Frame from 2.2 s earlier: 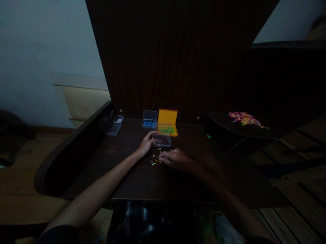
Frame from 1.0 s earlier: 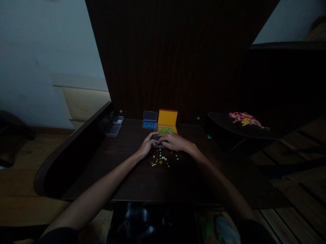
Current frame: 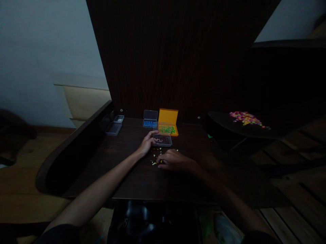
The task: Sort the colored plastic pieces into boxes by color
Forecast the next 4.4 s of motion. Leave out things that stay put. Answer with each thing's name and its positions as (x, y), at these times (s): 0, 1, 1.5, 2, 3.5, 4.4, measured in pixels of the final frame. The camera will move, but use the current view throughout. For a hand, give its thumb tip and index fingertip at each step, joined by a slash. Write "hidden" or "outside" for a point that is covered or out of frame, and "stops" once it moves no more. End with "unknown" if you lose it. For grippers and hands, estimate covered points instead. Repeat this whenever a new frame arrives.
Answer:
right hand: (160, 168)/(157, 165) (160, 140)/(158, 140) (158, 140)/(155, 141) (162, 141)/(156, 144) (159, 167)/(158, 166) (158, 141)/(158, 142)

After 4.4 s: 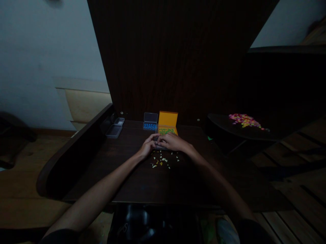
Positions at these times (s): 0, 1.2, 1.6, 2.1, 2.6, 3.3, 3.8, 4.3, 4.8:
right hand: (158, 144)/(158, 144) (157, 163)/(153, 163) (158, 152)/(156, 153) (161, 143)/(158, 144) (165, 144)/(160, 146) (163, 144)/(160, 146) (162, 144)/(161, 145) (163, 144)/(161, 146) (165, 148)/(163, 151)

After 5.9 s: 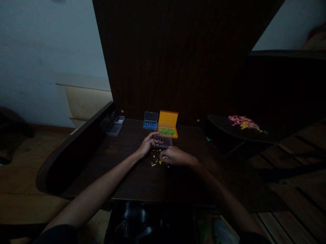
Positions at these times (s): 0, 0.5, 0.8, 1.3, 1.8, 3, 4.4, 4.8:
right hand: (163, 160)/(162, 162) (165, 155)/(162, 155) (168, 143)/(165, 144) (166, 145)/(163, 145) (168, 144)/(163, 145) (168, 152)/(165, 153) (169, 142)/(165, 141) (169, 142)/(164, 143)

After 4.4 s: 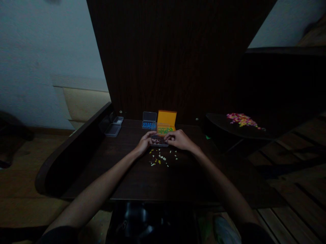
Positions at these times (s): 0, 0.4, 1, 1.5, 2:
right hand: (168, 141)/(164, 141) (168, 141)/(163, 142) (168, 144)/(164, 147) stops

